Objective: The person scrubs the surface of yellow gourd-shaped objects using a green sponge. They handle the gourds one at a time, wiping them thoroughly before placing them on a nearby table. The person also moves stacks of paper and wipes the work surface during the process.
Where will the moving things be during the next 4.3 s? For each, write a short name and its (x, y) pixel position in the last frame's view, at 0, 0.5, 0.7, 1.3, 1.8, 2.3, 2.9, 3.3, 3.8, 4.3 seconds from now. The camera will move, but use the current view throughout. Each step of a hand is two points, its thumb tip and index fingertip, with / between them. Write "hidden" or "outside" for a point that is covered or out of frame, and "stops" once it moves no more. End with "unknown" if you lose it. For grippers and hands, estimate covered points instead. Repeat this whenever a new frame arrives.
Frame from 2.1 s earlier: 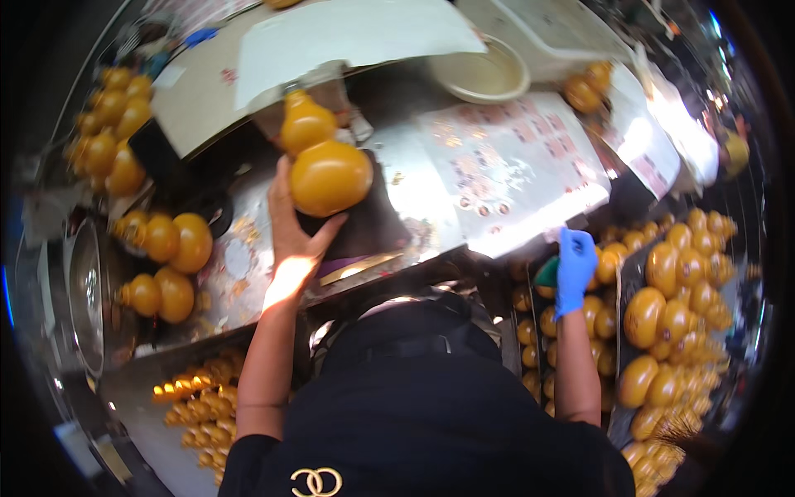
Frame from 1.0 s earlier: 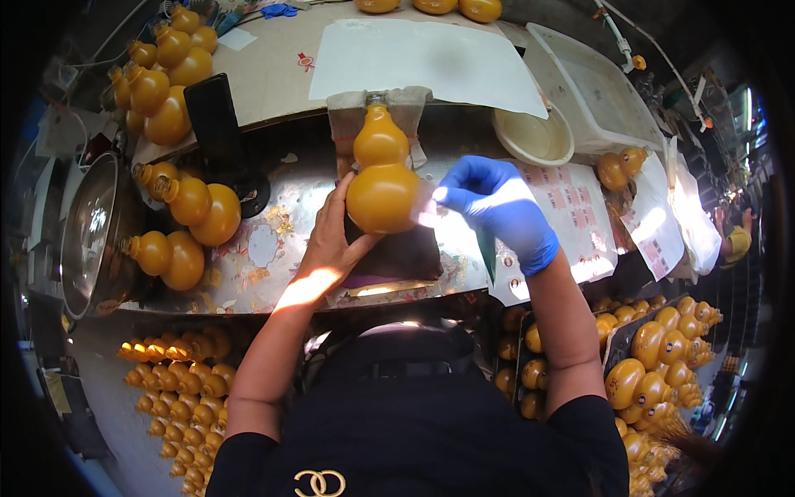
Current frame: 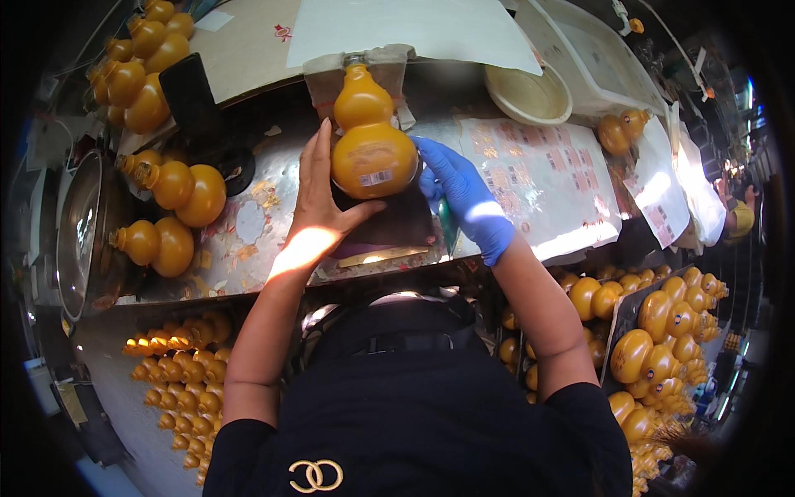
yellow gourd-shaped bottle: (370, 139) (304, 106) (299, 104) (367, 141) stops
green scraper card: (446, 224) (468, 244) (470, 250) (453, 233) (440, 220) (439, 224) (438, 229) (436, 228) (421, 187) (429, 187)
left hand: (376, 204)/(333, 121) (262, 146)/(281, 112) (257, 142)/(280, 108) (363, 198)/(341, 131) (354, 145)/(333, 116) (365, 163)/(337, 118) (372, 178)/(337, 122) (360, 163)/(335, 124) (366, 168)/(335, 122) (349, 161)/(336, 125)
right hand: (422, 144)/(410, 151) (467, 165)/(449, 152) (469, 170)/(451, 156) (422, 161)/(410, 155) (386, 147)/(398, 148) (386, 162)/(398, 148) (385, 178)/(400, 146) (389, 163)/(401, 147) (424, 181)/(431, 158) (425, 185)/(445, 173)

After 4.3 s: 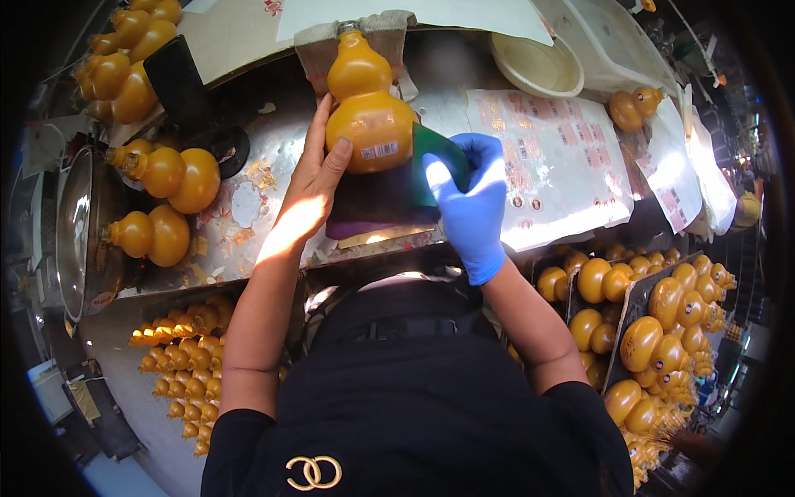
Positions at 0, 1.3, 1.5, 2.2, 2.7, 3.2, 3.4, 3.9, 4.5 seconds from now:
green scraper card: (435, 162) (448, 185) (451, 181) (456, 190) (457, 175) (432, 143) (417, 145) (380, 150) (373, 156)
small barcode decal: (376, 140) (376, 146) (377, 146) (378, 144) (378, 148) (379, 142) (376, 145) (377, 122) (376, 127)
left hand: (347, 135)/(333, 98) (368, 109)/(338, 91) (367, 104)/(341, 90) (338, 114)/(337, 98) (361, 103)/(338, 89) (363, 124)/(334, 91) (361, 125)/(332, 91) (336, 122)/(334, 91) (316, 115)/(335, 92)
right hand: (431, 159)/(452, 146) (385, 111)/(405, 121) (385, 107)/(403, 127) (402, 112)/(399, 148) (386, 106)/(391, 130) (437, 126)/(439, 103) (414, 140)/(434, 115) (402, 185)/(376, 170) (396, 192)/(374, 182)

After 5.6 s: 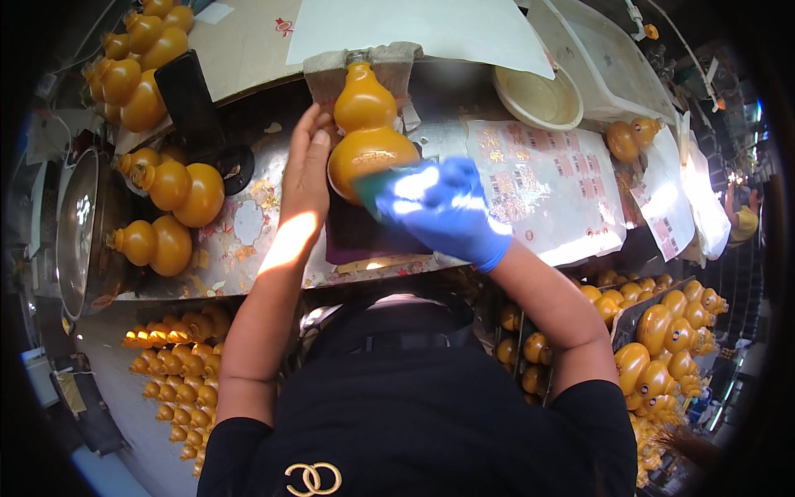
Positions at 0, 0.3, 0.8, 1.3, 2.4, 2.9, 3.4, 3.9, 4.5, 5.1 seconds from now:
yellow gourd-shaped bottle: (370, 139) (372, 146) (356, 126) outside outside stops
green scraper card: (375, 189) (418, 221) (482, 223) (524, 227) (396, 31) (707, 157) (657, 208) (551, 282) (547, 288) (576, 274)
small barcode decal: (373, 158) (380, 178) hidden hidden hidden hidden hidden hidden hidden hidden
blank white paper sheet: (420, 27) (420, 27) (420, 27) (420, 27) (366, 11) (711, 92) (707, 204) stops
left hand: (321, 131)/(321, 106) (358, 79)/(357, 59) (329, 51)/(323, 59) outside (164, 23)/outside (122, 145)/(142, 48) (174, 291)/(172, 159) (257, 306)/(262, 244) (313, 304)/(317, 250) (350, 285)/(348, 226)
right hand: (404, 204)/(392, 206) (433, 232)/(427, 224) (474, 233)/(488, 220) (523, 178)/(504, 186) (407, 4)/(411, 1) (716, 150)/(705, 142) (648, 99)/(636, 84) (563, 254)/(558, 256) (559, 263)/(558, 268) (589, 257)/(586, 258)

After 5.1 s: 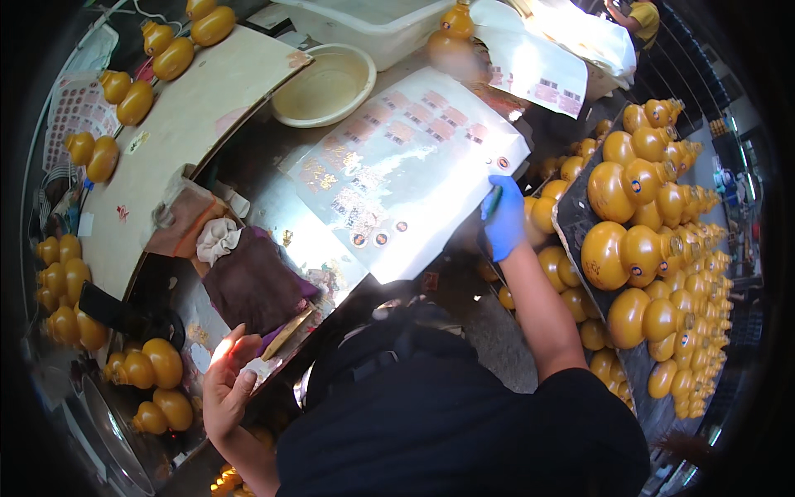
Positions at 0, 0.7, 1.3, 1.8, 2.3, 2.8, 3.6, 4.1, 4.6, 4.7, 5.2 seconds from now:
green scraper card: (493, 203) (490, 241) (421, 268) (443, 254) (456, 252) (407, 246) (325, 219) (292, 178) (306, 170) stops
small barcode decal: (368, 211) (368, 211) (364, 214) (394, 202) (414, 190) hidden hidden hidden hidden hidden hidden
left hand: (254, 376)/(240, 329) (249, 384)/(234, 340) (245, 397)/(229, 350) (250, 383)/(234, 341) (253, 388)/(238, 350) (237, 382)/(231, 351) (59, 221)/(60, 189) (55, 125)/(59, 97) (68, 115)/(75, 75) (68, 118)/(75, 77) (65, 103)/(73, 76)
right hand: (494, 178)/(492, 181) (494, 200)/(477, 214) (409, 232)/(379, 211) (429, 211)/(405, 195) (443, 207)/(427, 195) (368, 194)/(351, 184) (271, 173)/(259, 165) (247, 142)/(234, 136) (271, 138)/(257, 131) stops

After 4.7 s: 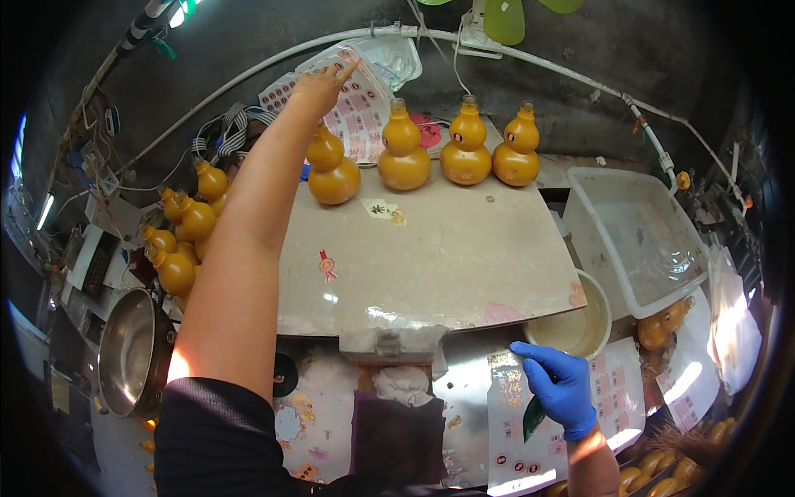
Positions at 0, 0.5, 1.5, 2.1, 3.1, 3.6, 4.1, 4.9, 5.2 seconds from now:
green scraper card: (533, 417) (534, 416) (549, 366) (661, 235) (683, 253) (627, 274) (638, 262) (621, 275) (642, 260)
full pink decal sheet: hidden (340, 56) (434, 22) (634, 163) (645, 232) (647, 226) (651, 238) (648, 236) (651, 248)
left hand: (325, 91)/(357, 60) (332, 75)/(356, 57) outside unknown
right hand: (527, 366)/(521, 348) (528, 366)/(522, 348) (550, 308)/(583, 259) (672, 211)/(665, 215) (678, 224)/(690, 222) (619, 261)/(637, 254) (630, 250)/(636, 237) (615, 262)/(614, 244) (637, 228)/(640, 223)

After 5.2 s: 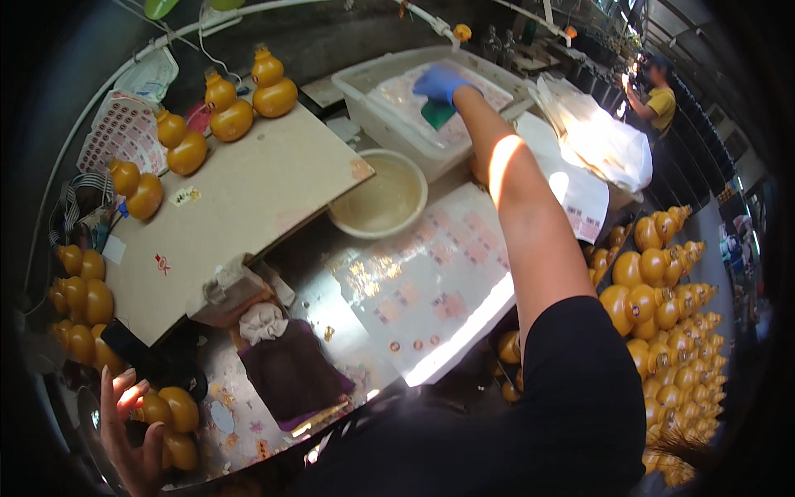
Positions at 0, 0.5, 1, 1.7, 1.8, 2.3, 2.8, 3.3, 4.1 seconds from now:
yellow gourd-shaped bottle: (94, 345) (94, 345) (94, 345) (77, 363) (58, 368) (96, 458) (110, 463) (107, 452) (43, 329)
green scraper card: (436, 114) (421, 229) (369, 342) (405, 374) (410, 375) (382, 384) (380, 384) (382, 386) (386, 410)
left hand: (156, 420)/(111, 365) (261, 448)/(255, 419) (82, 400)/(70, 378) (51, 345)/(50, 344) unknown
right hand: (414, 90)/(418, 85) (372, 178)/(378, 193) (311, 291)/(302, 312) (352, 326)/(339, 344) (355, 328)/(342, 345) (321, 345)/(311, 361) (323, 347)/(311, 357) (327, 351)/(314, 358) (321, 370)/(311, 383)

